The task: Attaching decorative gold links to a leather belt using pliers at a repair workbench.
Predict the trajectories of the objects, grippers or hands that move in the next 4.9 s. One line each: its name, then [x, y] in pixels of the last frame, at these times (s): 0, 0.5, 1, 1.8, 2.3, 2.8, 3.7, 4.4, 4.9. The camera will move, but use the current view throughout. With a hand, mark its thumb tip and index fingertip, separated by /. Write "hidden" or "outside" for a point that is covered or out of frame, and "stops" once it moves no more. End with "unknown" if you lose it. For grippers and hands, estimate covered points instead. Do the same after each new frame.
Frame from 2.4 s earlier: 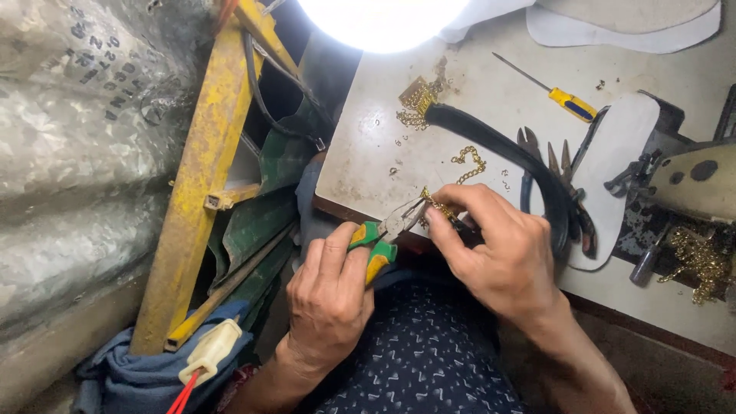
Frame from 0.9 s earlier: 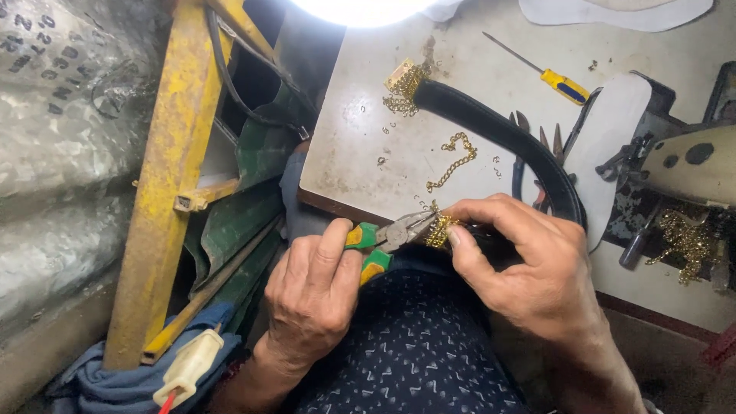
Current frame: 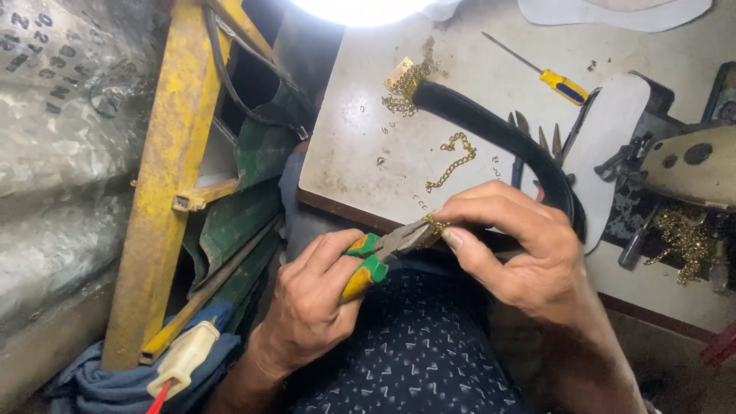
green and yellow handled pliers: [378, 253] [376, 251] [377, 248] [378, 223] [387, 223] [383, 248] [386, 241] [358, 209] [365, 211]
black leather belt with gold chain ends: [552, 182] [546, 172] [545, 172] [546, 171] [549, 169] [558, 176] [579, 180] [525, 159] [503, 166]
left hand: [351, 274]/[360, 268] [364, 274]/[366, 267] [367, 268]/[368, 260] [411, 251]/[421, 233] [413, 249]/[422, 239] [368, 265]/[367, 257] [373, 255]/[361, 251] [359, 236]/[345, 235] [366, 234]/[353, 235]
right hand: [445, 232]/[438, 217] [446, 231]/[440, 216] [439, 229]/[438, 211] [437, 230]/[444, 217] [449, 211]/[454, 204] [465, 231]/[460, 216] [469, 229]/[455, 217] [453, 178]/[431, 162] [446, 157]/[427, 156]

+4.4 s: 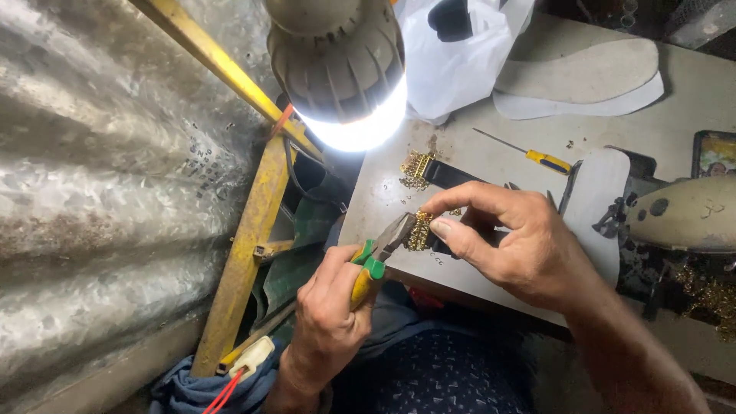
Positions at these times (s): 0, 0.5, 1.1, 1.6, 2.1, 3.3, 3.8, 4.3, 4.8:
green and yellow handled pliers: [377, 255] [383, 256] [373, 273] [367, 265] [370, 264] [351, 268] [346, 257] [371, 255] [346, 243]
black leather belt with gold chain ends: [489, 213] [479, 220] [530, 260] [538, 263] [527, 259] [478, 210] [506, 233] [495, 222] [506, 230]
left hand: [378, 276]/[368, 275] [383, 273]/[373, 274] [377, 289]/[378, 287] [378, 281]/[372, 282] [384, 280]/[379, 276] [363, 283]/[359, 291] [358, 269]/[349, 279] [382, 273]/[367, 270] [362, 260]/[346, 262]
right hand: [437, 227]/[423, 218] [436, 215]/[424, 215] [520, 235]/[521, 230] [564, 257]/[573, 244] [514, 262]/[538, 244] [429, 248]/[441, 226] [425, 231]/[426, 224] [464, 259]/[463, 243] [466, 270]/[467, 255]

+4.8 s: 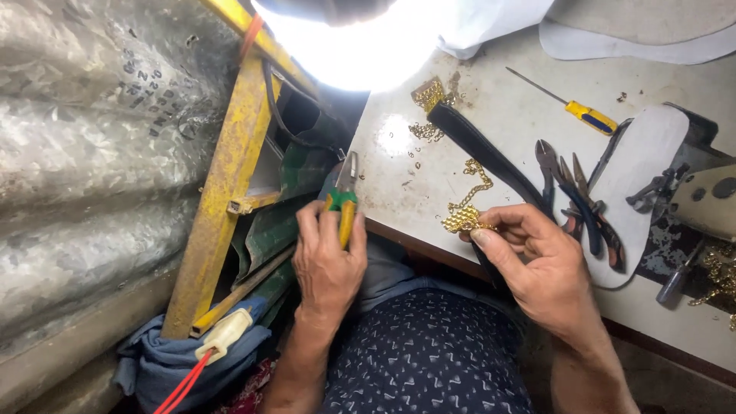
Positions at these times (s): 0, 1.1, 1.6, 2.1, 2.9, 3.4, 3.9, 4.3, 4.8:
green and yellow handled pliers: [343, 197] [365, 163] stops
black leather belt with gold chain ends: [531, 198] [539, 211] [530, 201] [519, 200] [552, 206] [481, 229] [455, 244] [459, 254] [499, 200]
left hand: [360, 217]/[342, 218] [426, 236]/[435, 207] [423, 222]/[422, 209] [400, 214]/[404, 201] [413, 213]/[411, 208] [377, 155]/[373, 129] [368, 163]/[367, 150] [376, 176]/[378, 162] [397, 211]/[397, 199]
right hand: [477, 239]/[480, 223] [463, 251]/[460, 236] [437, 245]/[434, 205] [415, 239]/[410, 213] [432, 235]/[415, 209] [424, 181]/[407, 134] [413, 181]/[398, 144] [414, 191]/[401, 170] [422, 214]/[413, 206]

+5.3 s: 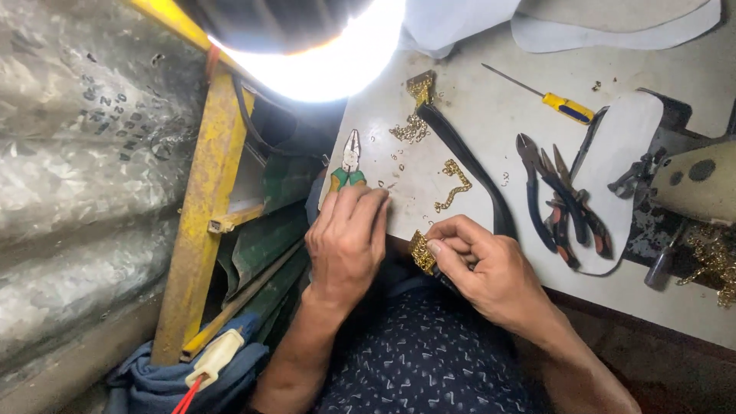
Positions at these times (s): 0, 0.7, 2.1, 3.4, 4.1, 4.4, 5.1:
black leather belt with gold chain ends: [499, 209] [505, 209] [488, 209] [485, 208] [475, 161] [484, 251] [477, 257]
left hand: [388, 198]/[387, 192] [405, 172]/[412, 168] [402, 253]/[399, 243] [408, 273]/[397, 261] [420, 228]/[407, 213] [408, 205]/[403, 186] [405, 201]/[403, 183]
right hand: [438, 248]/[429, 243] [452, 239]/[440, 237] [419, 256]/[414, 245] [421, 267]/[408, 260] [432, 212]/[421, 216] [431, 190]/[418, 199] [430, 187]/[422, 193]

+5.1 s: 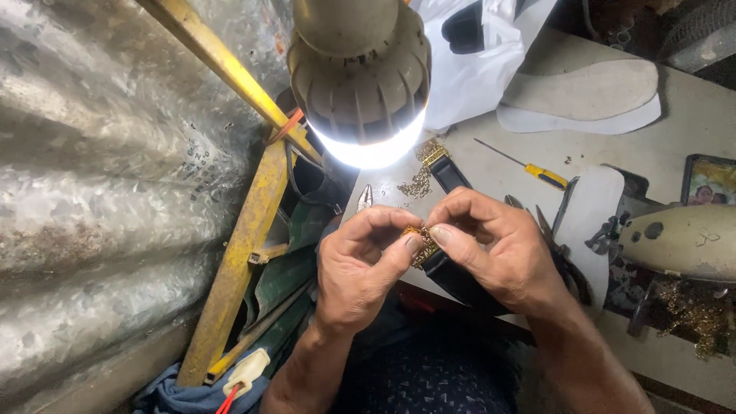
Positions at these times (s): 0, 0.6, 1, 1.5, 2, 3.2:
black leather belt with gold chain ends: [477, 287] [458, 283] [459, 288] [481, 298] [497, 306] [495, 222]
left hand: [419, 240]/[418, 226] [419, 236]/[424, 221] [415, 239]/[410, 216] [430, 237]/[418, 208] [439, 243]/[427, 210] [433, 238]/[419, 204]
right hand: [438, 230]/[432, 234] [438, 230]/[436, 230] [434, 232]/[424, 223] [456, 234]/[445, 239] [464, 238]/[455, 242] [445, 267]/[443, 230]

